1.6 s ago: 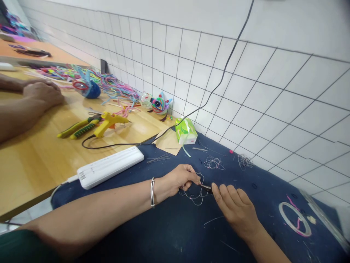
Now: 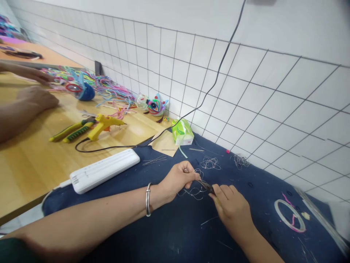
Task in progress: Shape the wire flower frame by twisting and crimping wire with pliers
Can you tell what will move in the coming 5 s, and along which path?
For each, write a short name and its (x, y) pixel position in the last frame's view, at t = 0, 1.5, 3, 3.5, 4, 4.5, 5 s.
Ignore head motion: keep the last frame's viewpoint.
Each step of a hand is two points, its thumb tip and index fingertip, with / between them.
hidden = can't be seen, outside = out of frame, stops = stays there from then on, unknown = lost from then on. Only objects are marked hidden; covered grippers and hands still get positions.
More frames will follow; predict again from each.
silver wire flower frame: (196, 186) (200, 185) (194, 186) (196, 202) (197, 206) stops
yellow-handled needle-nose pliers: (211, 189) (215, 194) (224, 187) stops
left hand: (201, 176)/(194, 175) (202, 175)/(195, 176) (197, 176)/(199, 176) (205, 192)/(206, 192) (207, 189)/(206, 192) (209, 190)/(208, 192) (206, 185)/(205, 190)
right hand: (215, 195)/(213, 186) (212, 199)/(208, 197) (220, 190)/(221, 183) (208, 198)/(205, 198) (210, 198)/(205, 196) (211, 199)/(205, 200) (210, 200)/(206, 205)

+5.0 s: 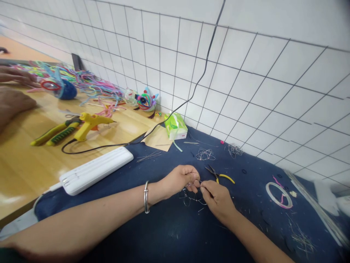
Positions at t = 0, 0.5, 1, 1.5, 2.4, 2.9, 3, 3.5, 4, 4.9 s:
left hand: (200, 175)/(199, 180) (200, 176)/(198, 182) (199, 176)/(198, 181) (201, 176)/(199, 181) (203, 182)/(201, 185) (200, 185)/(199, 189) (200, 185)/(199, 189) (201, 177)/(199, 182) stops
right hand: (205, 188)/(201, 193) (204, 191)/(201, 197) (203, 190)/(204, 199) (203, 192)/(204, 199) (204, 189)/(203, 192) (205, 190)/(203, 195) (205, 189)/(203, 195) (205, 196)/(202, 202) (206, 188)/(204, 192) (205, 190)/(202, 193)

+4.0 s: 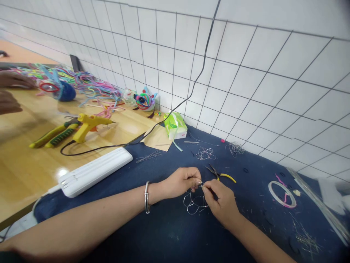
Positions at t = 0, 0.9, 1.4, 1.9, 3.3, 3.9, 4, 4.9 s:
silver wire flower frame: (195, 200) (193, 201) (195, 202) (196, 200) (197, 185) (198, 184) (198, 184) (198, 187)
yellow-handled needle-nose pliers: (219, 175) (219, 175) (219, 175) (219, 175) (211, 185) stops
left hand: (200, 181)/(199, 185) (201, 179)/(199, 183) (201, 184)/(199, 188) (202, 181)/(199, 185) (198, 169)/(196, 174) stops
right hand: (207, 189)/(204, 192) (205, 190)/(202, 194) (205, 189)/(202, 192) (210, 185)/(206, 181) (211, 195)/(214, 182) (212, 194)/(214, 182) stops

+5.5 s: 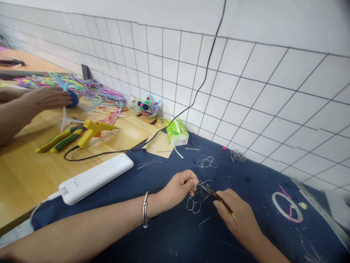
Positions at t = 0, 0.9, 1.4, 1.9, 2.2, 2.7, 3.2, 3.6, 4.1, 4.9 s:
silver wire flower frame: (197, 197) (193, 201) (193, 204) (194, 204) (195, 206) (196, 206) (198, 208) (196, 213) (197, 204) (196, 206)
yellow-handled needle-nose pliers: (215, 196) (214, 200) (214, 202) (215, 203) (217, 206) (215, 207) (215, 204) stops
left hand: (199, 180)/(197, 185) (199, 185)/(196, 191) (200, 191)/(194, 198) (199, 189)/(196, 197) (200, 191)/(198, 198) stops
right hand: (218, 202)/(215, 196) (218, 207)/(215, 199) (218, 209)/(214, 201) (217, 211)/(214, 204) (218, 213)/(214, 208) (218, 213)/(213, 212) (221, 214)/(216, 203) (224, 214)/(217, 202) (220, 212)/(218, 201) (219, 212)/(216, 202)

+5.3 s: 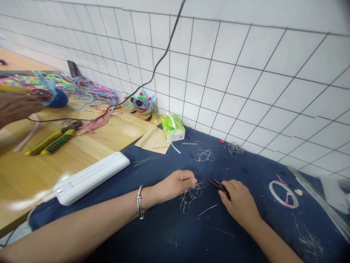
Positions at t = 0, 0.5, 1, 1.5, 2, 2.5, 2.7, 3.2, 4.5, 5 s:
silver wire flower frame: (191, 197) (192, 205) (190, 207) (188, 210) (188, 206) (190, 200) (191, 194) (189, 191) stops
yellow-handled needle-nose pliers: (222, 188) (225, 187) (225, 187) (225, 187) (225, 187) (227, 190) (219, 193) (207, 188) stops
left hand: (198, 180)/(194, 188) (200, 185)/(194, 193) (200, 188)/(193, 194) (198, 192)/(191, 199) (199, 187)/(192, 193) (196, 180)/(191, 188) (195, 177)/(192, 184) (193, 173)/(190, 180) (195, 174)/(191, 183) (195, 175)/(191, 184)
right hand: (223, 191)/(224, 185) (200, 191)/(198, 197) (201, 194)/(199, 199) (200, 195)/(197, 201) (204, 195)/(202, 188) (231, 197)/(229, 189) (221, 200)/(222, 189) (213, 192)/(214, 184) stops

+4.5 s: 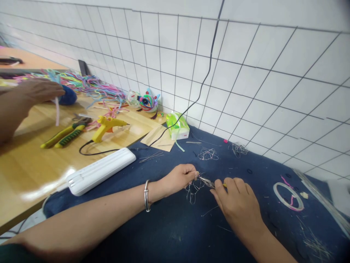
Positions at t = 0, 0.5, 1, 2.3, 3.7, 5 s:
silver wire flower frame: (194, 188) (194, 188) (196, 188) (197, 192) (193, 198) (190, 197)
yellow-handled needle-nose pliers: (213, 185) (213, 186) (214, 187) (217, 190) (218, 193) (213, 198)
left hand: (199, 172)/(195, 180) (200, 173)/(196, 181) (200, 173)/(195, 181) (200, 175)/(197, 181) (202, 187)/(198, 192) (199, 191)/(195, 193)
right hand: (217, 190)/(218, 182) (216, 191)/(218, 184) (214, 192)/(219, 187) (215, 194)/(218, 190) (216, 198)/(212, 196) (213, 202)/(213, 207)

